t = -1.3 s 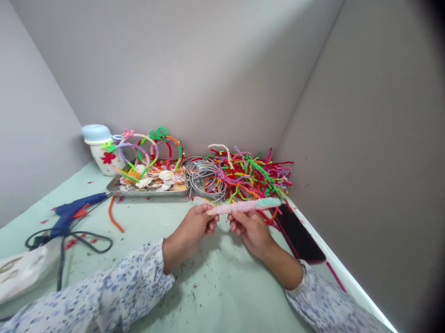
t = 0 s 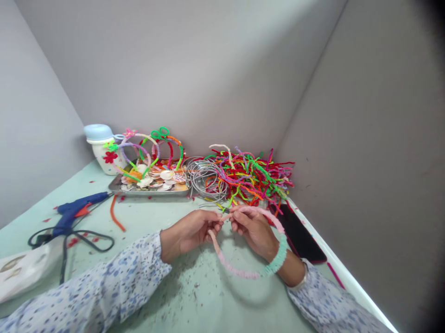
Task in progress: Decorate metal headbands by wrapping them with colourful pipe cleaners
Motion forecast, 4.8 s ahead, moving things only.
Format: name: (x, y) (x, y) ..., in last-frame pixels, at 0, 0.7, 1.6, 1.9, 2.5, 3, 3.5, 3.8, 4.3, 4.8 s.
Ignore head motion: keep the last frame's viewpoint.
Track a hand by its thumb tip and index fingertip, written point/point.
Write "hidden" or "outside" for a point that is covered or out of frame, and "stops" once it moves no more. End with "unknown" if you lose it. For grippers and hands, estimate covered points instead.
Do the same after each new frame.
headband wrapped in pink and mint pipe cleaners: (249, 242) (237, 233) (224, 215) (223, 212) (235, 219) (241, 217) (244, 206) (245, 208) (248, 211) (251, 206)
left hand: (223, 218)/(224, 222) (216, 205)/(215, 212) (204, 199)/(204, 205) (205, 196)/(204, 203) (220, 213)/(220, 220) (224, 212)/(223, 219) (224, 216)/(226, 223) (224, 217)/(226, 226) (224, 212)/(227, 213) (228, 214)/(231, 212)
right hand: (234, 212)/(230, 212) (236, 207)/(232, 205) (250, 200)/(247, 206) (243, 207)/(240, 208) (238, 211)/(234, 220) (234, 210)/(233, 220) (235, 211)/(230, 213) (235, 213)/(229, 215) (237, 212)/(231, 215) (240, 210)/(235, 213)

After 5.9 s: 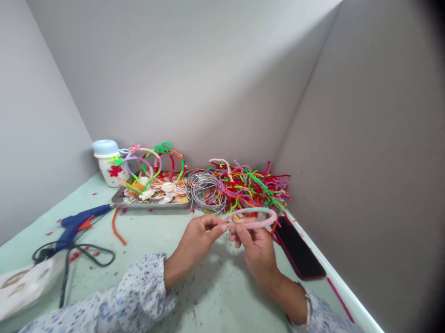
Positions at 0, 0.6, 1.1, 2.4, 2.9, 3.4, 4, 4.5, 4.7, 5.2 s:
left hand: (229, 225)/(228, 231) (229, 229)/(227, 240) (228, 228)/(221, 235) (226, 228)/(224, 231) (226, 225)/(224, 231) (227, 224)/(224, 232) (228, 236)/(225, 235) (228, 228)/(223, 233) (228, 230)/(224, 233) (227, 232)/(223, 235)
right hand: (239, 226)/(233, 227) (237, 229)/(232, 229) (238, 234)/(232, 229) (233, 228)/(227, 224) (232, 225)/(226, 224) (234, 232)/(227, 225) stops

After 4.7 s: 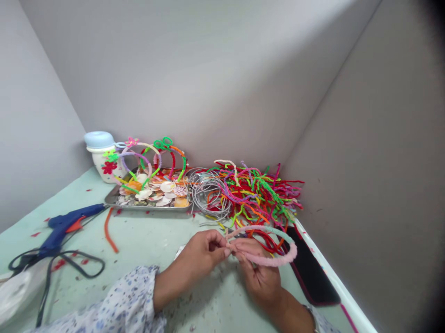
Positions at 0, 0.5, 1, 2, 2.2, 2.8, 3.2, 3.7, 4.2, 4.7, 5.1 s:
headband wrapped in pink and mint pipe cleaners: (262, 246) (261, 246) (263, 250) (262, 243) (261, 243) (262, 243) (259, 243) (260, 241) (256, 240) stops
left hand: (234, 250)/(228, 252) (232, 252)/(227, 253) (234, 253)/(230, 256) (229, 250)/(230, 249) (225, 250)/(228, 251) (226, 254)/(228, 251) (226, 242)/(227, 258) (224, 252)/(230, 254) (231, 247)/(228, 248) (229, 246)/(225, 253) (228, 242)/(225, 252)
right hand: (240, 256)/(234, 247) (239, 256)/(232, 247) (239, 253)/(234, 248) (240, 251)/(234, 244) (239, 253)/(235, 245) (243, 250)/(236, 245) (240, 250)/(233, 244) (240, 249)/(233, 245) (239, 246)/(233, 243) (239, 250)/(234, 246) (236, 253)/(232, 249)

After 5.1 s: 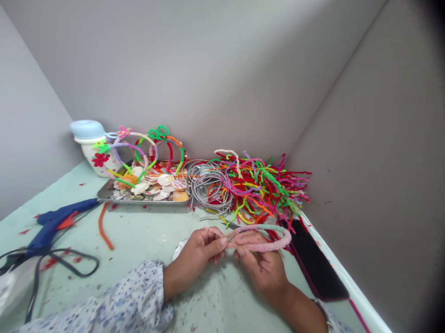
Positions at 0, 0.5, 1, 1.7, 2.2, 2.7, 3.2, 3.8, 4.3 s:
headband wrapped in pink and mint pipe cleaners: (259, 239) (261, 242) (257, 235) (258, 237) (263, 237) (260, 235) (258, 233) (255, 235) (258, 230)
left hand: (230, 239)/(227, 249) (227, 240)/(225, 248) (228, 234)/(230, 254) (228, 242)/(233, 240) (233, 241)/(229, 252) (230, 244)/(225, 254) (230, 238)/(233, 249) (230, 242)/(224, 259) (230, 241)/(231, 237)
right hand: (240, 250)/(235, 246) (240, 252)/(234, 248) (246, 241)/(240, 237) (245, 243)/(238, 239) (244, 246)/(237, 240) (241, 248)/(236, 243) (244, 241)/(239, 238) (239, 248)/(234, 246) (248, 235)/(243, 235)

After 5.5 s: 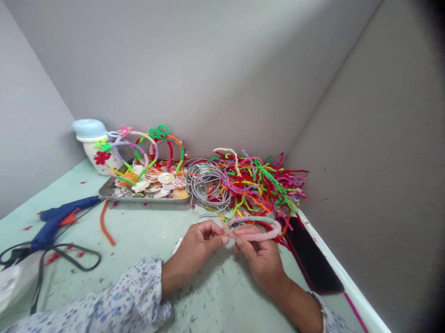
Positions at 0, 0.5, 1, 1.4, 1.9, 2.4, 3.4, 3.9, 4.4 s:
headband wrapped in pink and mint pipe cleaners: (254, 228) (251, 226) (250, 226) (250, 229) (252, 225) (250, 228) (251, 224) (251, 223) (248, 222)
left hand: (232, 238)/(226, 241) (226, 229)/(221, 235) (225, 228)/(220, 235) (224, 234)/(218, 239) (224, 225)/(224, 231) (224, 228)/(219, 240) (222, 232)/(230, 229) (224, 236)/(231, 236) (222, 238)/(227, 242)
right hand: (239, 238)/(234, 243) (247, 232)/(237, 232) (245, 232)/(236, 232) (242, 236)/(234, 239) (247, 231)/(240, 228) (243, 236)/(236, 234) (249, 230)/(240, 229) stops

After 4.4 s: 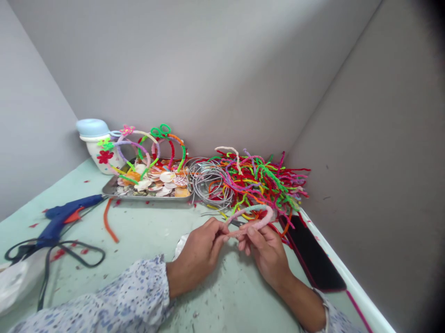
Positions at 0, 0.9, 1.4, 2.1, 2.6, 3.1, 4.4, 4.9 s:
left hand: (224, 235)/(229, 239) (228, 234)/(231, 244) (229, 231)/(231, 243) (230, 231)/(230, 243) (228, 235)/(228, 237) (228, 231)/(227, 238) (228, 229)/(225, 241) (226, 230)/(228, 230)

